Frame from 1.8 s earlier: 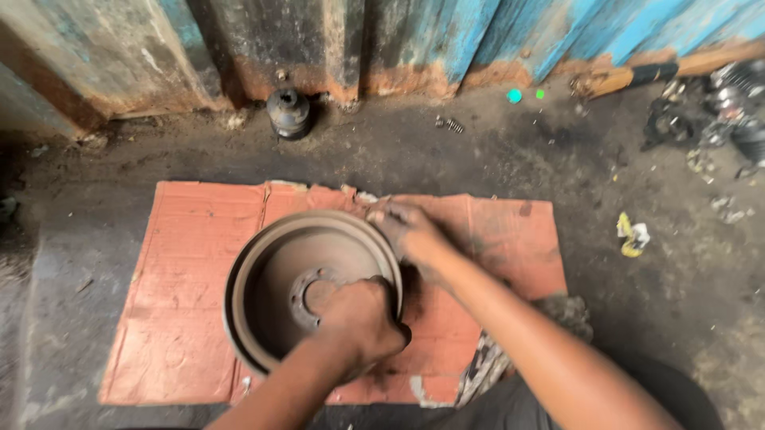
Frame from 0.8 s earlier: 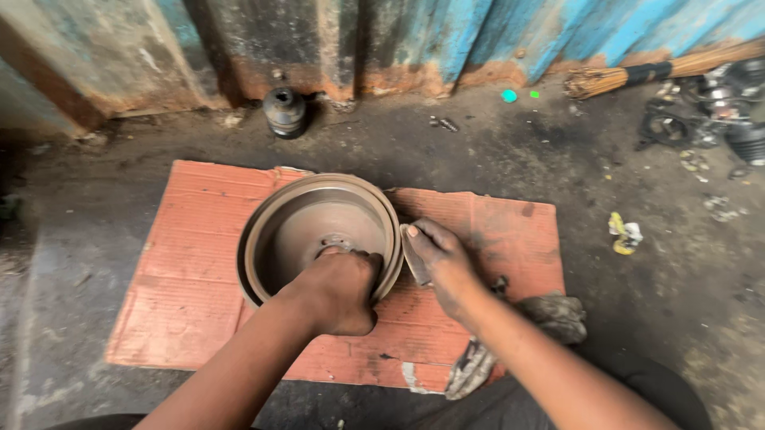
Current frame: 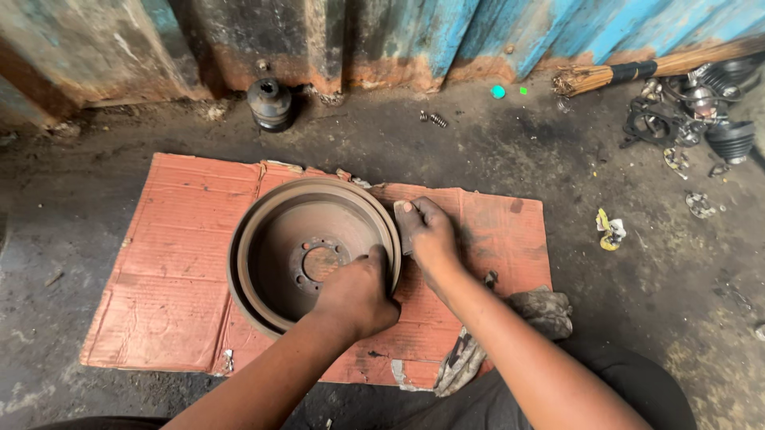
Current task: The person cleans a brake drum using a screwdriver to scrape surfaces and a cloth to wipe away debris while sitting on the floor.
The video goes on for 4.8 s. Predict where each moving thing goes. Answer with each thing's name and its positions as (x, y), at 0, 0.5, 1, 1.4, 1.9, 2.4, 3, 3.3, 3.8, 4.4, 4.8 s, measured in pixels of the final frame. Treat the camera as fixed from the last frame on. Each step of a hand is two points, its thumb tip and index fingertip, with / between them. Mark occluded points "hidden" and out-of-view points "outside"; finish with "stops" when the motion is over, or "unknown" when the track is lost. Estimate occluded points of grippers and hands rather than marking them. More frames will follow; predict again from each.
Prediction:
rusty metal brake drum: (314, 259) (315, 259) (319, 243) (319, 238) (317, 244) (322, 243) (320, 244) (324, 245) (315, 252) (320, 242) (308, 243)
folded strip of sandpaper: (404, 227) (413, 224) (399, 285) (400, 278) (394, 282) (396, 291) (409, 273) (411, 254) (409, 269) (408, 230) (399, 256)
left hand: (382, 304)/(376, 263) (359, 325)/(367, 292) (361, 315)/(371, 262) (359, 315)/(371, 255) (362, 315)/(370, 256) (363, 309)/(375, 266) (384, 307)/(368, 271) (357, 314)/(367, 287) (367, 306)/(367, 272) (370, 297)/(374, 270) (374, 287)/(368, 259)
right hand: (405, 207)/(398, 218) (418, 201)/(408, 215) (411, 258)/(403, 268) (410, 250)/(409, 250) (409, 260)/(408, 259) (408, 260)/(414, 262) (407, 239)/(405, 257) (407, 219)/(405, 226) (401, 233)/(399, 247) (400, 208)/(398, 221) (395, 225)/(395, 236)

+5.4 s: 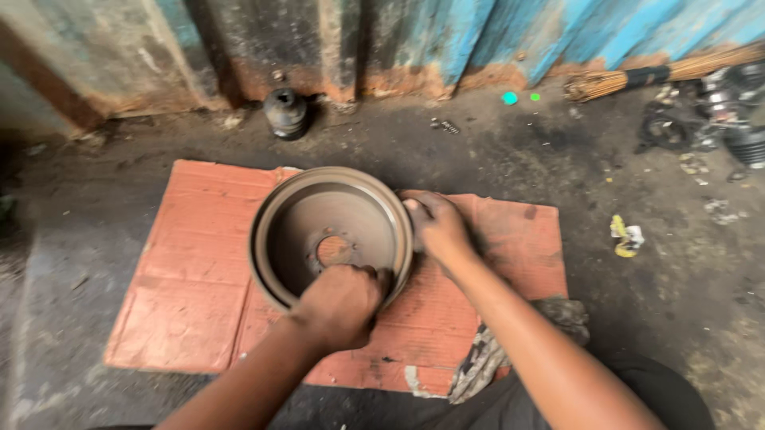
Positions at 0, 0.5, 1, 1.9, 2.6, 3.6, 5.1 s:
folded strip of sandpaper: (416, 227) (417, 243) (412, 267) (422, 231) (412, 239) (415, 260) (417, 254)
left hand: (364, 315)/(375, 288) (339, 317)/(349, 304) (389, 299)/(370, 275) (376, 298)/(377, 279) (366, 305)/(377, 268) (390, 300)/(380, 273) (387, 306)/(384, 279)
right hand: (411, 201)/(402, 199) (409, 219)/(404, 233) (410, 240)/(405, 250) (424, 212)/(419, 227) (407, 210)/(406, 219) (418, 233)/(413, 236) (423, 226)/(416, 238)

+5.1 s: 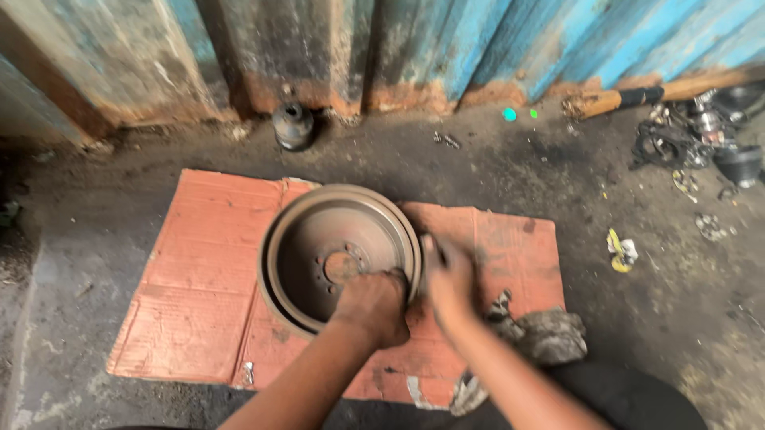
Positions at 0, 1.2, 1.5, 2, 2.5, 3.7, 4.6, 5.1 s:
rusty metal brake drum: (339, 262) (341, 265) (335, 265) (356, 242) (359, 215) (358, 200) (348, 210) (335, 252)
folded strip of sandpaper: (426, 268) (483, 207) (478, 304) (484, 312) stops
left hand: (393, 318)/(390, 291) (390, 287)/(367, 282) (294, 218)/(244, 224) (319, 212)/(277, 222) (295, 227)/(280, 210) (288, 215)/(278, 199) (259, 173)/(266, 216) (276, 220)/(301, 233)
right hand: (429, 239)/(422, 251) (474, 190)/(468, 203) (452, 276)/(461, 275) (411, 236)/(417, 227) (421, 216)/(437, 207) (425, 210)/(430, 193) (428, 225)/(430, 210) (431, 253)/(419, 236)

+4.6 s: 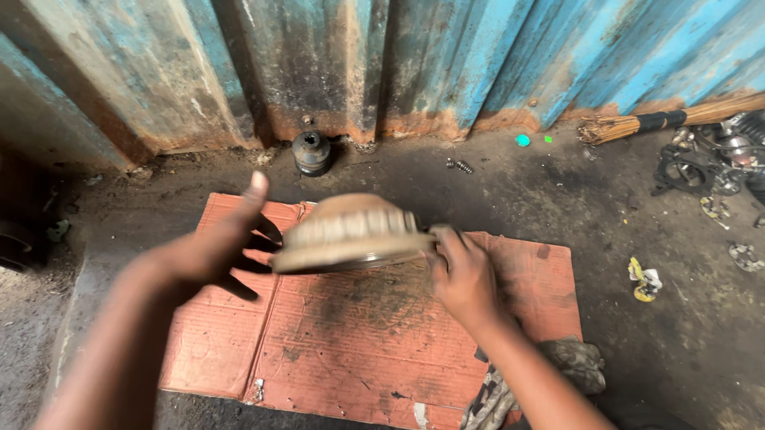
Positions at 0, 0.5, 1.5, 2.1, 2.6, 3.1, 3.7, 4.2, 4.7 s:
rusty metal brake drum: (353, 234) (340, 275) (369, 261) (360, 292) (377, 312) (386, 296) (388, 295) (354, 315) (357, 314)
left hand: (270, 199)/(277, 238) (286, 243)/(310, 255) (299, 213)/(315, 236) (273, 190)/(249, 176) (288, 196)/(276, 187) (282, 194)/(269, 187) (290, 196)/(281, 193) stops
right hand: (430, 250)/(432, 236) (433, 278)/(420, 261) (425, 265)/(431, 216) (417, 270)/(410, 229) (356, 316)/(356, 279) (372, 289)/(373, 257) (363, 294)/(366, 269) (334, 328)/(342, 281) (319, 349)/(324, 294)

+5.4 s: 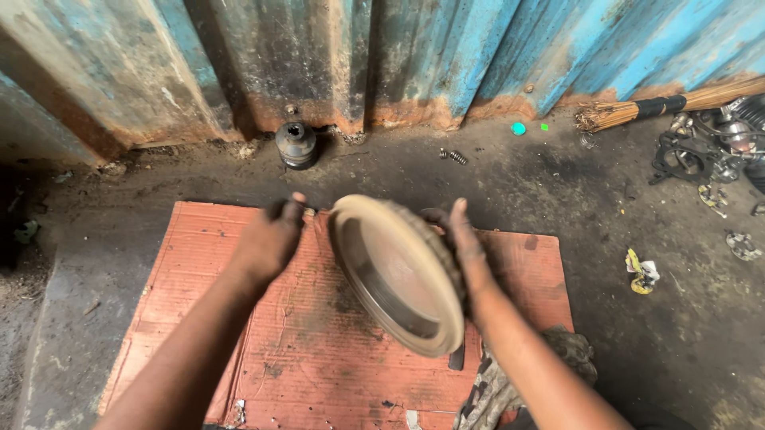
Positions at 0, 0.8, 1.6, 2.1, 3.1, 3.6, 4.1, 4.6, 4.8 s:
rusty metal brake drum: (398, 274) (415, 257) (370, 295) (366, 266) (377, 246) (366, 242) stops
folded strip of sandpaper: (457, 355) (457, 355) (457, 355) (457, 355) (471, 221) (450, 240) (445, 252) (448, 237) (446, 238)
left hand: (303, 194)/(296, 206) (356, 253)/(366, 167) (327, 306)/(366, 236) (381, 335)/(308, 246) (404, 265)/(339, 217) (397, 251)/(337, 222) (402, 255)/(335, 220) (401, 248)/(343, 219) (394, 252)/(335, 232)
right hand: (464, 203)/(418, 216) (453, 237)/(449, 250) (383, 221)/(390, 242) (463, 309)/(469, 306) (465, 224)/(456, 214) (433, 250)/(436, 231) (432, 255)/(430, 253) (440, 240)/(438, 242) (439, 239)/(435, 240)

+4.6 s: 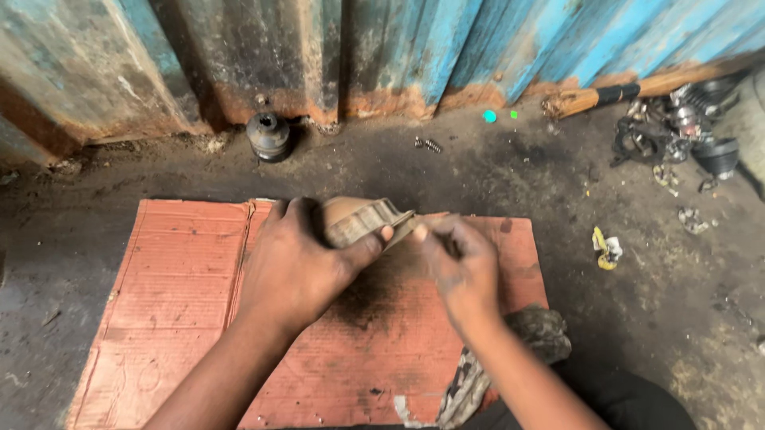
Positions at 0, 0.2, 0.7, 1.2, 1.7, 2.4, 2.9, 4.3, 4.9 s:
folded strip of sandpaper: (433, 222) (432, 223) (428, 219) (421, 226) (415, 232) (429, 219) (424, 212) (430, 210) (414, 223)
left hand: (385, 236)/(325, 210) (379, 240)/(318, 224) (382, 238)/(319, 217) (379, 240)/(313, 212) (381, 247)/(309, 208) (378, 244)/(311, 211) (376, 245)/(311, 208) (375, 233)/(314, 208) (367, 225)/(309, 214)

